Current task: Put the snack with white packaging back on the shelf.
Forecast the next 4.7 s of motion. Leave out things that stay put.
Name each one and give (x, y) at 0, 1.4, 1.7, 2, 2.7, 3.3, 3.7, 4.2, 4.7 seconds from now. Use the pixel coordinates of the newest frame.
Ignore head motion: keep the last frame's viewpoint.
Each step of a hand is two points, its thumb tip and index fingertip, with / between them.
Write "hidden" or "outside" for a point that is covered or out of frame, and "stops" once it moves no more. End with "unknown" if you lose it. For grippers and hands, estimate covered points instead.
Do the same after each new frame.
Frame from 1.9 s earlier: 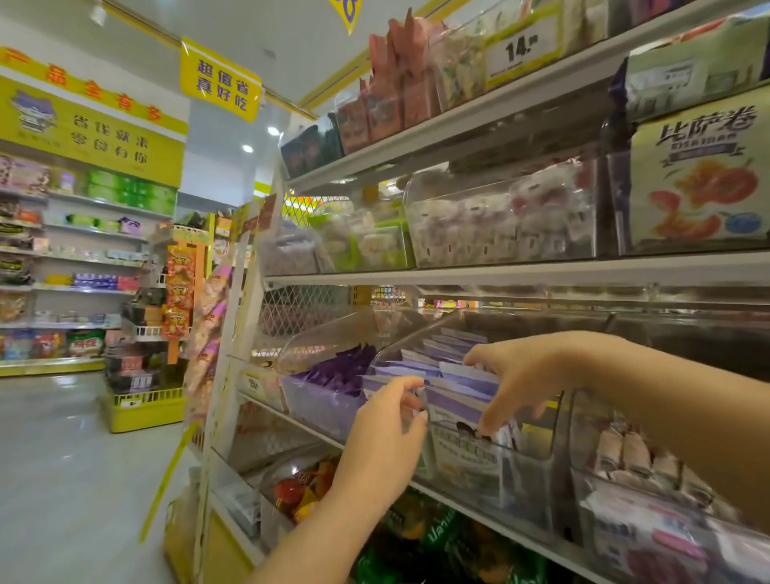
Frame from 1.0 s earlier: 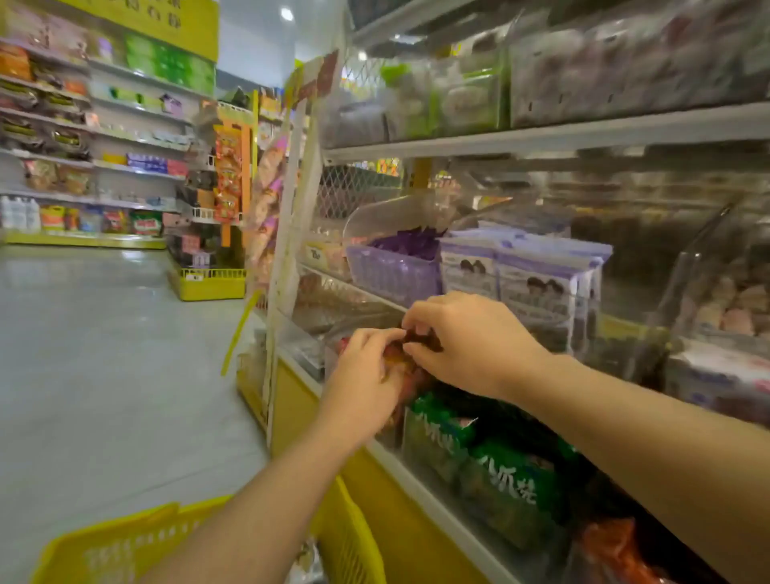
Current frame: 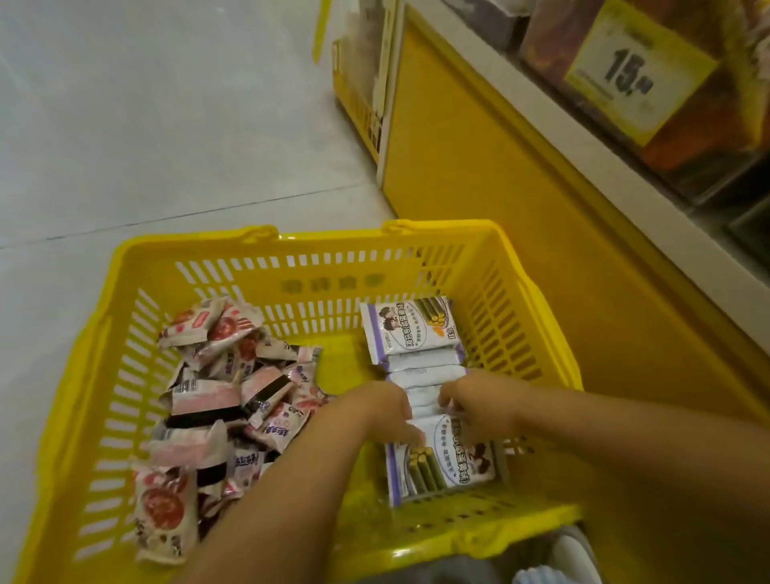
white and purple snack packets: (443, 458) (365, 324) (351, 336) (342, 333) (332, 336) (342, 356) (397, 297) hidden hidden
white and purple snack packet: hidden hidden (411, 302) (400, 316) (400, 333) (402, 376) (529, 280) hidden hidden
left hand: (426, 433)/(402, 417) (358, 289)/(362, 310) (370, 324)/(356, 300) (356, 326)/(339, 302) (347, 332)/(320, 305) (358, 354)/(332, 321) (417, 297)/(394, 243) unknown
right hand: (464, 437)/(440, 406) (360, 313)/(381, 319) (385, 321)/(383, 323) (420, 324)/(410, 294) (430, 355)/(427, 336) (418, 399)/(382, 333) (478, 309)/(498, 208) unknown

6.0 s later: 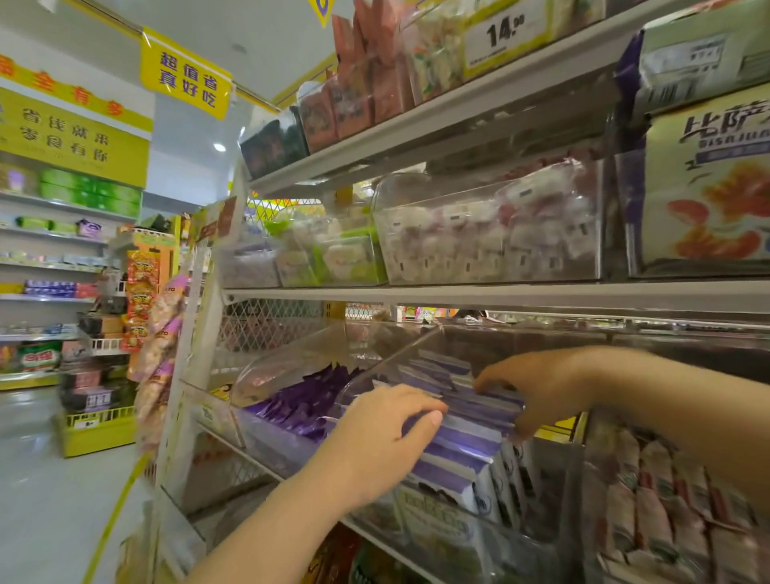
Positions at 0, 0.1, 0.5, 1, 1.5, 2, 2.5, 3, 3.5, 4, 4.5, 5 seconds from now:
white and purple snack packets: (481, 412) (476, 410) (448, 444) hidden hidden hidden hidden hidden hidden hidden hidden hidden
left hand: (436, 406)/(451, 399) (434, 405)/(449, 400) (375, 443)/(395, 438) outside outside outside outside outside outside outside outside outside
right hand: (507, 438)/(469, 388) (499, 437)/(469, 394) (431, 393)/(397, 381) outside outside outside outside outside outside outside outside outside

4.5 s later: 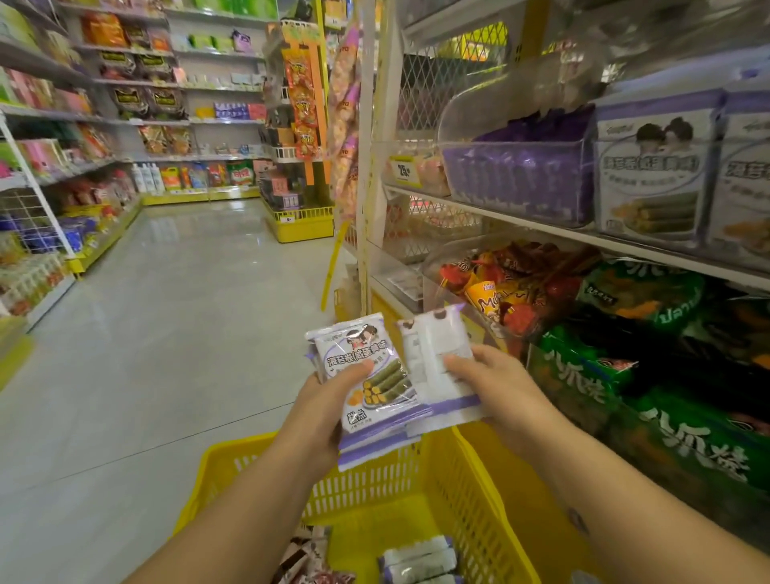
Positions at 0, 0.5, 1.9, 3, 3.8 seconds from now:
white and purple snack packets: (366, 385) (355, 386) (369, 338) (620, 59) outside
white and purple snack packet: (440, 367) (406, 355) (510, 292) hidden hidden
left hand: (376, 365)/(376, 358) (345, 339)/(361, 343) (372, 304)/(364, 295) outside outside
right hand: (444, 357)/(437, 353) (418, 344)/(389, 343) (557, 279)/(544, 281) outside outside

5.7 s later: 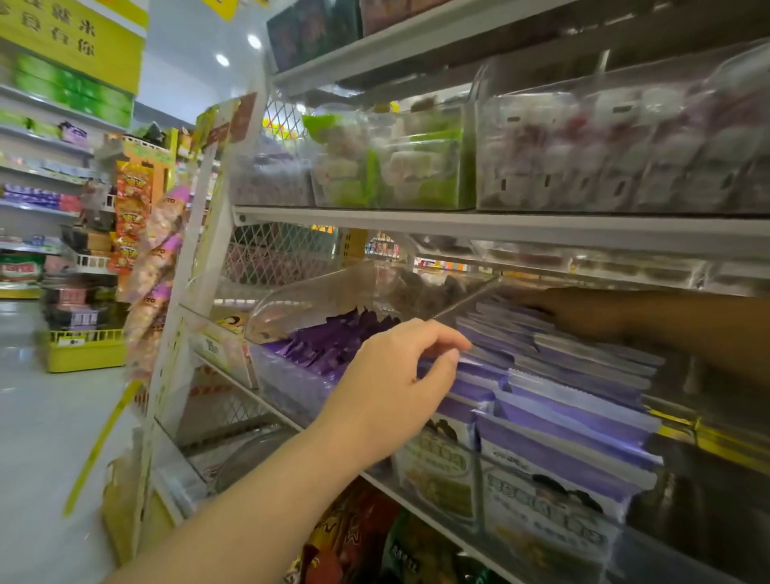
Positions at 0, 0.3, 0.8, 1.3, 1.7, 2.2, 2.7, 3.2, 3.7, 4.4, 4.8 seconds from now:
left hand: (454, 347)/(475, 340) (454, 343)/(475, 335) (245, 571)/(272, 568) outside outside outside outside outside outside outside outside
right hand: (497, 319)/(478, 309) (507, 297)/(492, 292) outside outside outside outside outside outside outside outside outside

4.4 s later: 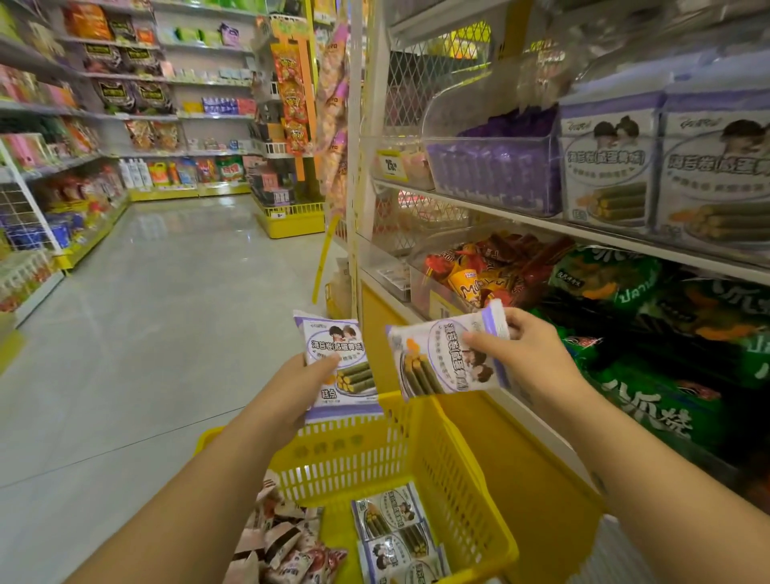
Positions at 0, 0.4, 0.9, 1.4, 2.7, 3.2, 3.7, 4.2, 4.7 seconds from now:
white and purple snack packet: (450, 354) (430, 434) (471, 383) hidden outside outside hidden hidden hidden
white and purple snack packet: (338, 367) (399, 421) (445, 394) hidden outside outside hidden hidden hidden
left hand: (341, 357)/(348, 359) (425, 358)/(447, 382) (488, 376)/(484, 308) outside outside outside (391, 365)/(404, 356) (368, 511)/(373, 506) (376, 555)/(377, 543)
right hand: (458, 339)/(469, 324) (424, 376)/(436, 383) (498, 359)/(478, 323) unknown

